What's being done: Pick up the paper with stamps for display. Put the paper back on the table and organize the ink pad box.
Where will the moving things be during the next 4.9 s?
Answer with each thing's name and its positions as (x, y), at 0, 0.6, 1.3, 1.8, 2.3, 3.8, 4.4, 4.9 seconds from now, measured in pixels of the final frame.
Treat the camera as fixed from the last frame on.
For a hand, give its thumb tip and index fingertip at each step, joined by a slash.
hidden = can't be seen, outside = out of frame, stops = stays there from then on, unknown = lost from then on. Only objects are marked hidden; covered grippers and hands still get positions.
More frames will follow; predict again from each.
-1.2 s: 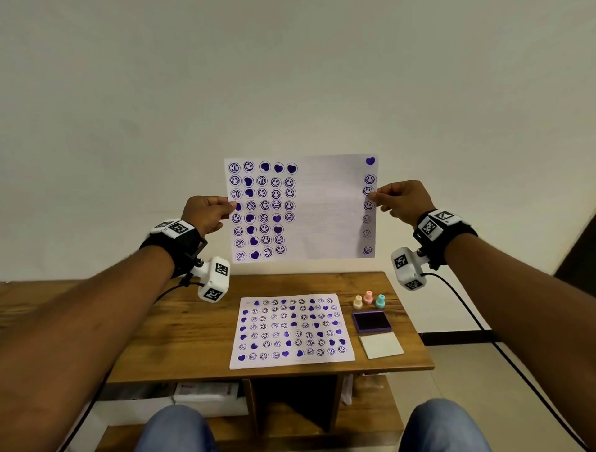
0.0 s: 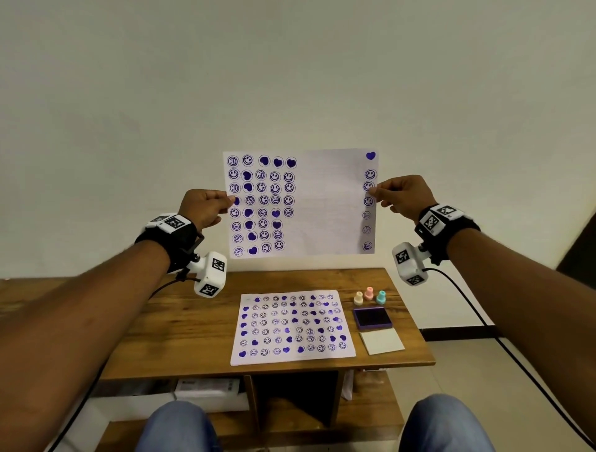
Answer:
partly stamped white paper: (302, 203) (292, 277) (289, 323) stops
purple ink pad box with white lid: (377, 329) (377, 329) (377, 329) (377, 329) (377, 329) (370, 309) stops
left hand: (235, 195)/(232, 195) (232, 271)/(229, 266) (238, 317)/(235, 313) (234, 310)/(234, 311) (276, 313)/(276, 310) (349, 344)/(345, 329) stops
right hand: (370, 189)/(373, 195) (350, 264)/(355, 266) (335, 305)/(335, 304) (336, 302)/(338, 305) (353, 310)/(352, 312) (355, 310)/(384, 303) stops

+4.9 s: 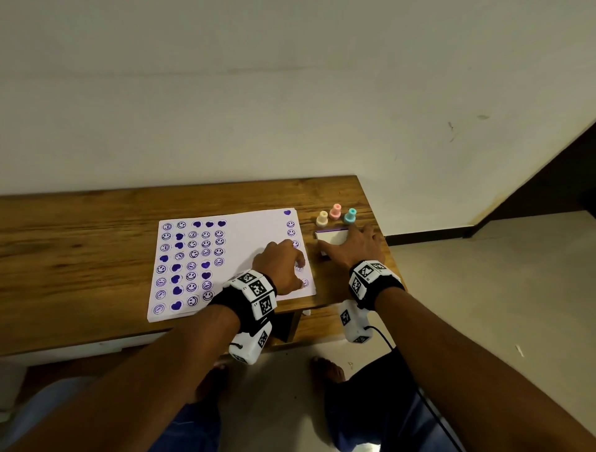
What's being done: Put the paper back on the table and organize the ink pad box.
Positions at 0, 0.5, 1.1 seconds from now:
left hand: (306, 283)/(302, 264) (335, 259)/(326, 226) (332, 257)/(323, 227)
right hand: (315, 241)/(349, 226) (352, 244)/(352, 235) (350, 243)/(352, 236)

